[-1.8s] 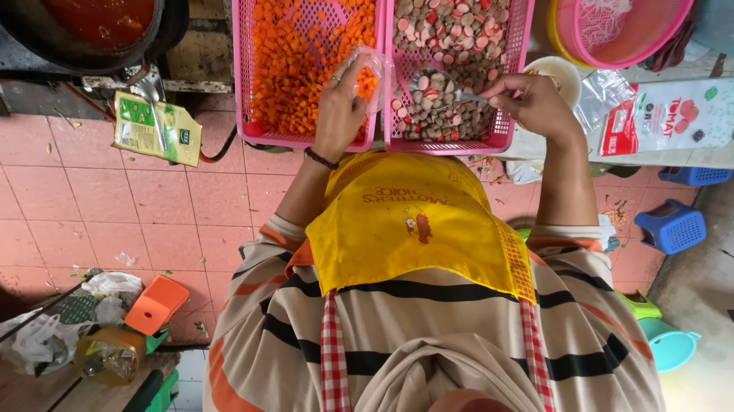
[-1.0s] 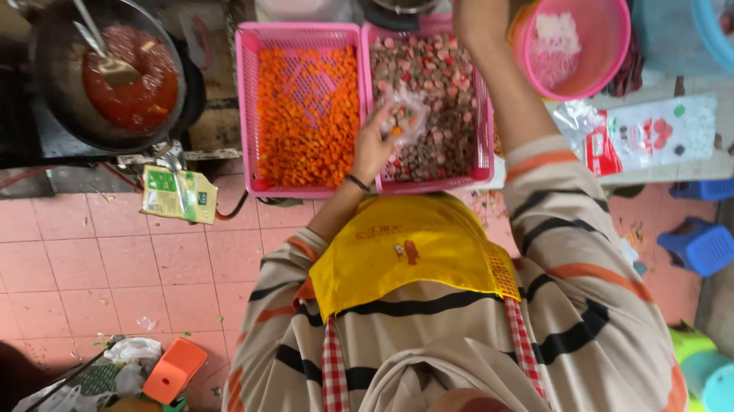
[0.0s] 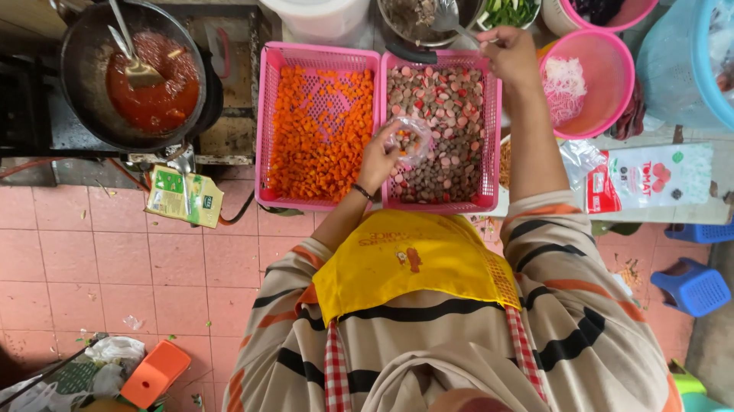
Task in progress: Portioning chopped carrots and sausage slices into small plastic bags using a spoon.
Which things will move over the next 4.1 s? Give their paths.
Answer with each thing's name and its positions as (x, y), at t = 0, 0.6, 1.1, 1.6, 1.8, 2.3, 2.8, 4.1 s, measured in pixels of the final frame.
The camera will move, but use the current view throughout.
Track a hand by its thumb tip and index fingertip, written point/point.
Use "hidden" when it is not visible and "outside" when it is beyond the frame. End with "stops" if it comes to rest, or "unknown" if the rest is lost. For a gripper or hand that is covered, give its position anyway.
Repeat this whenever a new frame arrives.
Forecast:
metal serving spoon: (454, 23) (503, 138) (513, 169) (519, 167) (469, 170) (456, 174) (505, 169) (503, 185)
small clear plastic bag: (407, 140) (411, 153) (440, 168) (436, 168) (433, 170) (428, 168) (428, 167) outside
left hand: (396, 149)/(400, 119) (397, 165)/(404, 131) (420, 175)/(437, 147) (419, 174)/(431, 146) (420, 175)/(432, 145) (414, 174)/(428, 144) (410, 170)/(427, 151) (402, 142)/(410, 125)
right hand: (481, 48)/(477, 39) (530, 184)/(527, 176) (535, 190)/(534, 185) (540, 198)/(538, 191) (502, 199)/(501, 192) (485, 200)/(483, 195) (522, 198)/(522, 192) outside

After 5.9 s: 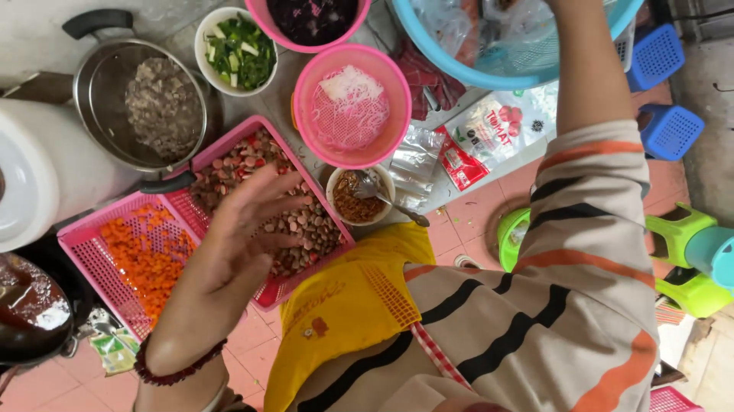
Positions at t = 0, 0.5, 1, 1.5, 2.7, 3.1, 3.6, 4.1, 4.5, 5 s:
metal serving spoon: (381, 196) (381, 196) (381, 196) (381, 196) (381, 196) (381, 196) (420, 158) (426, 149) (272, 204) (251, 240)
small clear plastic bag: hidden hidden hidden (476, 125) (291, 242) (328, 222) (283, 225) (233, 245) (161, 316) (167, 353)
left hand: (271, 269)/(280, 172) (260, 258)/(256, 187) (276, 244)/(288, 199) (307, 247)/(321, 219) (251, 245)/(273, 229) (312, 215)/(305, 208) (260, 230)/(264, 229) (217, 262)/(202, 247) (155, 341)/(133, 327) (156, 379)/(151, 370)

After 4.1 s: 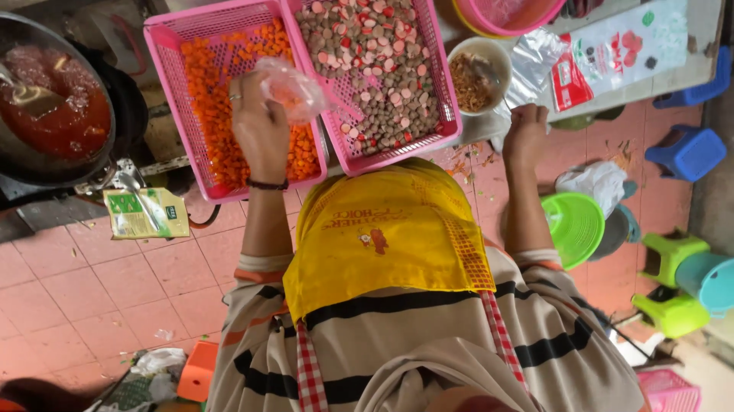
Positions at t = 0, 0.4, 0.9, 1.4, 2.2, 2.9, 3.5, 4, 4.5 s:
metal serving spoon: (495, 87) (326, 79) (278, 121) (294, 100) (305, 77) (296, 107) (319, 68) (395, 80) (390, 132)
small clear plastic bag: (294, 92) (183, 144) (174, 190) (224, 125) (238, 120) (234, 117) (283, 107) (302, 114) (297, 117)
left hand: (269, 105)/(263, 77) (168, 170)/(152, 142) (153, 214)/(152, 201) (199, 135)/(194, 121) (228, 142)/(205, 114) (224, 140)/(199, 108) (279, 133)/(255, 96) (286, 134)/(276, 94) (288, 135)/(274, 97)
right hand: (518, 116)/(517, 114) (384, 84)/(381, 75) (308, 109)/(306, 108) (341, 89)/(338, 86) (358, 61)/(350, 61) (351, 91)/(347, 89) (395, 83)/(379, 76) (443, 72)/(434, 70) (429, 122)/(420, 119)

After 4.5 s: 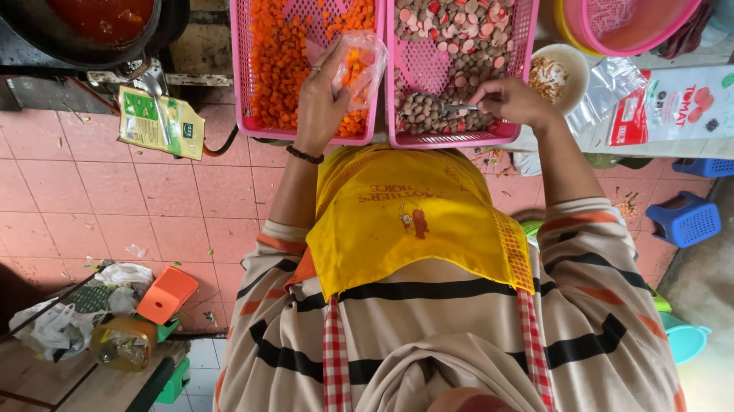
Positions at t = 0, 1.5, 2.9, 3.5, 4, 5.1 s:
metal serving spoon: (443, 111) (429, 101) (390, 72) (400, 5) outside (417, 19)
small clear plastic bag: (359, 69) (342, 67) (357, 70) (341, 55) (410, 11) (394, 40)
left hand: (342, 86)/(343, 40) (332, 88)/(325, 40) (355, 92)/(346, 38) (336, 75)/(314, 18) (390, 44)/outside (375, 55)/(372, 7)
right hand: (480, 110)/(471, 106) (467, 93)/(457, 93) (440, 70)/(423, 61) (479, 18)/(470, 10) outside (484, 26)/(475, 18)

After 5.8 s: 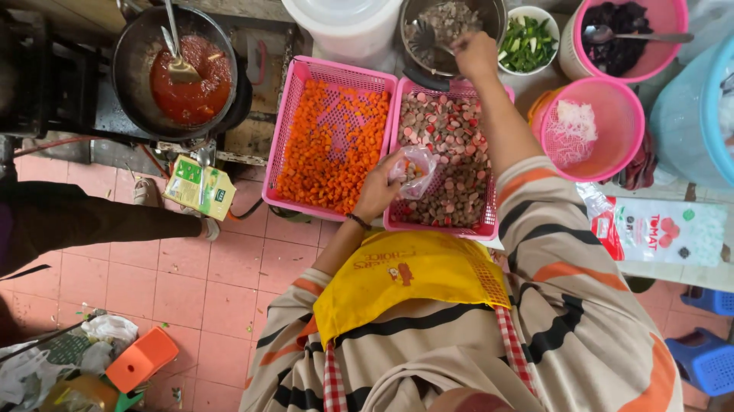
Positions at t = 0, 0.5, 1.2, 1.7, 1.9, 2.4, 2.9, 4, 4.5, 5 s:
metal serving spoon: (432, 40) (461, 56) (445, 165) (537, 206) (522, 217) (506, 204) (513, 207) (525, 214) (514, 211) (440, 206)
small clear plastic bag: (413, 171) (414, 171) (406, 185) (435, 201) (435, 202) (432, 195) (433, 194) (430, 194) (429, 195) (424, 196)
left hand: (397, 181)/(404, 150) (398, 179)/(403, 153) (391, 191)/(404, 161) (417, 206)/(443, 178) (420, 203)/(445, 177) (419, 197)/(440, 173) (420, 196)/(439, 172) (415, 194)/(438, 171) (413, 195)/(435, 169) (410, 198)/(428, 169)
right hand: (460, 47)/(455, 43) (495, 78)/(490, 73) (484, 195)/(481, 189) (564, 233)/(558, 230) (547, 234)/(544, 231) (528, 231)/(527, 225) (527, 239)/(526, 234) (539, 244)/(537, 239) (532, 244)/(530, 239) (472, 240)/(471, 234)

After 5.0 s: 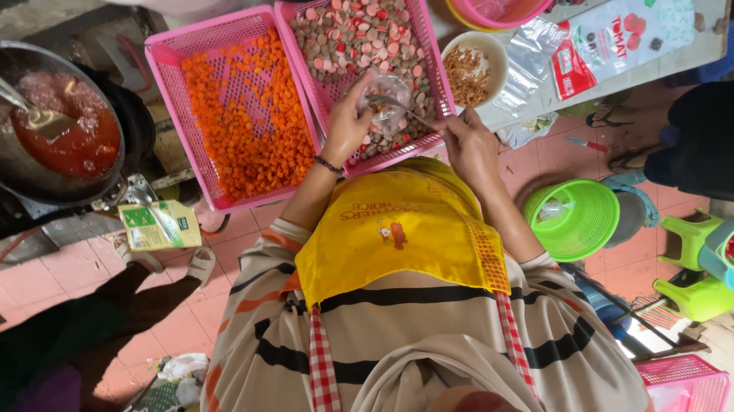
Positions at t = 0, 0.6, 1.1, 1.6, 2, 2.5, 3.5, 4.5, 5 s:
metal serving spoon: (401, 108) (383, 114) (369, 120) (369, 120) (369, 120) (369, 120) (369, 120) (394, 103) (406, 95)
small clear plastic bag: (387, 104) (406, 132) outside outside outside outside hidden hidden hidden
small clear plastic bag: hidden hidden hidden hidden hidden (600, 82) (440, 60) (375, 103) (285, 120)
left hand: (367, 113)/(370, 71) (396, 129)/(419, 96) (397, 113)/(407, 73) (387, 108)/(398, 74) (406, 109)/(421, 73) (419, 115)/(437, 90) (414, 90)/(410, 68) (340, 93)/(345, 82) (262, 132)/(254, 128)
right hand: (444, 130)/(440, 124) (419, 128)/(430, 100) outside (684, 59)/(677, 64) (587, 98)/(599, 76) (591, 83)/(601, 77) (440, 77)/(448, 80) (407, 95)/(384, 78) (441, 100)/(443, 84)

